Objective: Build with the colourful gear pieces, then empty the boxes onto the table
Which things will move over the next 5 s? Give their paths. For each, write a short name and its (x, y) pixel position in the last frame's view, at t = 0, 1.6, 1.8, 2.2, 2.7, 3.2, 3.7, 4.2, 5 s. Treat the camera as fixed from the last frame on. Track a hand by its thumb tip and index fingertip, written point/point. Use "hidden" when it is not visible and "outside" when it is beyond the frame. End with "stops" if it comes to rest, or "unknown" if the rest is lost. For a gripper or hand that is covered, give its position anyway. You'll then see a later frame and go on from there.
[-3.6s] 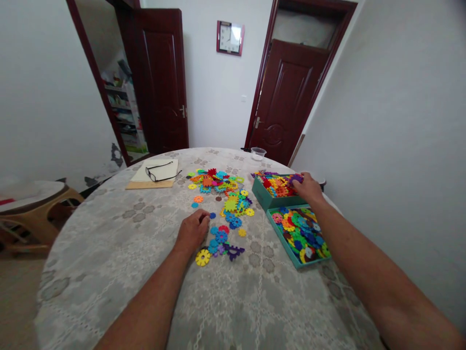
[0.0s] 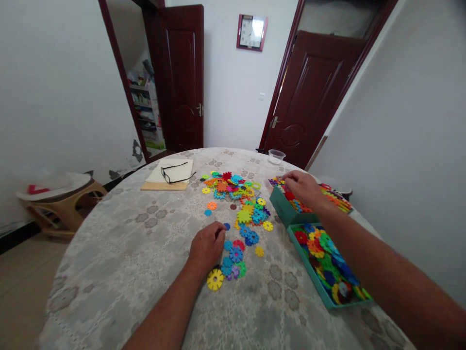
heap of colourful gear pieces: (234, 196) (231, 199) (235, 205) (241, 231) (259, 254) (248, 260) (249, 258) stops
left hand: (223, 231)/(228, 232) (225, 181)/(226, 179) (228, 189)/(230, 187) (237, 214)/(238, 209) (246, 257)/(252, 244) (237, 218)/(237, 210) (243, 238)/(252, 241) (210, 189)/(205, 181) (243, 228)/(248, 219)

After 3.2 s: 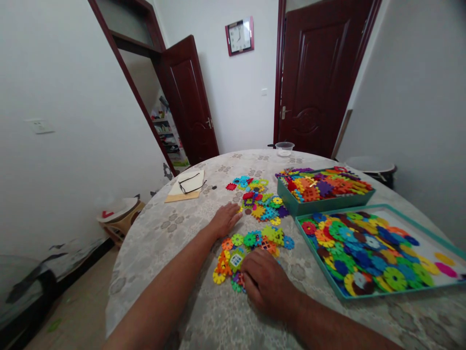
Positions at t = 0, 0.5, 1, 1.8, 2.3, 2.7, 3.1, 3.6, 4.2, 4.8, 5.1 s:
heap of colourful gear pieces: (246, 253) (247, 251) (246, 248) (246, 248) (239, 271) (245, 265) (252, 261) (261, 253) (264, 251) (263, 254) (272, 253)
large blue gear: hidden hidden hidden hidden hidden (257, 247) (257, 247) (257, 247) (257, 247) (277, 257) (281, 258)
orange triangular piece: (222, 264) (222, 264) (222, 264) (222, 264) (208, 295) hidden hidden hidden hidden hidden hidden
left hand: (241, 215)/(243, 209) (238, 233)/(251, 235) (219, 193)/(214, 186) (245, 224)/(252, 215) (236, 247)/(247, 234) (238, 312)/(239, 247) (256, 297)/(249, 243) (263, 275)/(258, 242) (254, 258)/(259, 248) (246, 248)/(251, 243) (258, 256)/(261, 251)
right hand: (247, 275)/(243, 278) (246, 276)/(242, 280) (247, 275)/(243, 280) (246, 276)/(242, 279) (257, 258)/(250, 258) (272, 243)/(267, 239) (273, 242)/(269, 239) (278, 237)/(276, 233) (282, 262)/(278, 259) (286, 260)/(285, 265) (290, 261)/(278, 255)

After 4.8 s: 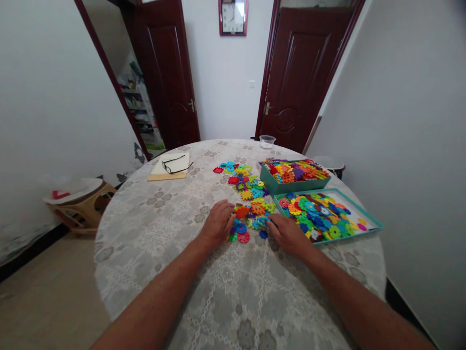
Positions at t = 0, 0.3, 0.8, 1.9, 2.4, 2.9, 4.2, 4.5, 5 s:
heap of colourful gear pieces: (249, 220) (258, 218) (259, 218) (249, 221) (247, 218) (246, 221) (240, 223) stops
large blue gear: (259, 223) (264, 221) (264, 226) (260, 231) (261, 234) (271, 233) (281, 218) (300, 165) hidden
left hand: (235, 216)/(238, 214) (245, 221)/(247, 219) (252, 222)/(254, 220) (252, 216)/(259, 215) (257, 223)/(263, 222) (238, 215)/(240, 206) (231, 209)/(231, 209) (217, 204)/(218, 205) (217, 206)/(219, 207)
right hand: (267, 223)/(265, 228) (271, 222)/(261, 219) (268, 226)/(263, 224) (266, 228)/(259, 222) (264, 230)/(254, 225) (271, 230)/(268, 231) (280, 216)/(277, 215) (301, 163)/(300, 160) (299, 160)/(296, 156)

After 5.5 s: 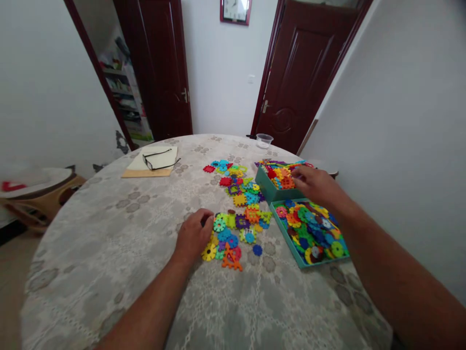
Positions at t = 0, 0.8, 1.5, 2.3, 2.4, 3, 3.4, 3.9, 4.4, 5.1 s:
large orange gear: (252, 215) (252, 214) (259, 211) (259, 219) (243, 229) (216, 210) (200, 208) (204, 211) stops
left hand: (212, 217)/(214, 218) (213, 218)/(215, 219) (214, 220)/(217, 218) (228, 225)/(230, 218) (233, 229)/(234, 216) (214, 211)/(217, 214) (198, 206)/(201, 209) stops
right hand: (295, 180)/(291, 178) (258, 222)/(249, 207) (259, 212)/(261, 216) (257, 218)/(253, 216) (243, 230)/(240, 231) (243, 203)/(240, 205) (271, 157)/(264, 153) (232, 263)/(229, 245) (238, 260)/(231, 253) (273, 149)/(271, 148)

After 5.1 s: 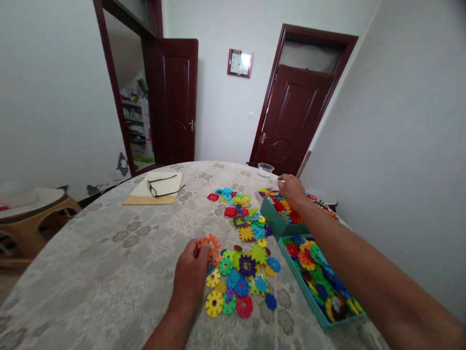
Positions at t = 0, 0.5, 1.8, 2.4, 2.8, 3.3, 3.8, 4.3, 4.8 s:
large orange gear: (209, 247) (212, 245) (218, 248) (220, 249) (221, 249) (222, 249) (229, 252) (241, 257) hidden
large lime green gear: (258, 254) (256, 253) (257, 277) (248, 285) (256, 279) (253, 276) (249, 280) (247, 272) (240, 266)
purple square gear piece: (247, 265) (247, 265) (247, 265) (241, 278) (250, 272) (251, 267) (250, 263) (247, 264) (240, 262)
left hand: (209, 242)/(212, 245) (211, 243)/(213, 246) (217, 247)/(219, 248) (220, 248)/(221, 250) (220, 251)/(222, 251) (220, 250)/(222, 250) (228, 255)/(230, 254) (234, 273)/(245, 261) (237, 271)/(242, 262)
right hand: (281, 180)/(278, 179) (258, 259)/(252, 249) (268, 280)/(252, 260) (250, 287)/(244, 270) (257, 279)/(259, 280) (255, 268)/(248, 261) (250, 275)/(251, 271) (251, 270)/(243, 254) (265, 265)/(255, 251)

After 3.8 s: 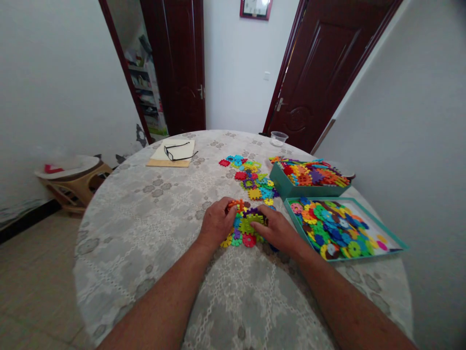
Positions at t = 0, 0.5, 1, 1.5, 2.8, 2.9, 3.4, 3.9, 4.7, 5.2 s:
large orange gear: (236, 205) (246, 209) hidden hidden hidden hidden hidden hidden hidden hidden
large lime green gear: (251, 225) (250, 218) (244, 214) (242, 210) (253, 225) (253, 225) (252, 228) (252, 225) (251, 222) (251, 219)
purple square gear piece: (253, 212) (251, 212) (245, 211) (244, 207) (255, 222) (255, 222) (254, 230) (253, 228) (252, 224) (253, 220)
left hand: (235, 207)/(236, 207) (239, 220)/(249, 212) (242, 219)/(247, 213) (241, 212)/(242, 208) (245, 230)/(254, 219) (246, 231)/(252, 221) (245, 237)/(245, 229) (242, 235)/(244, 227) (243, 229)/(248, 222) (241, 225)/(251, 210)
right hand: (253, 223)/(254, 220) (254, 219)/(248, 207) (266, 216)/(259, 205) (270, 240)/(262, 227) (260, 224)/(253, 223) (261, 222)/(253, 213) (267, 222)/(258, 207) (272, 210)/(266, 206) (263, 219)/(257, 222) (251, 231)/(247, 219)

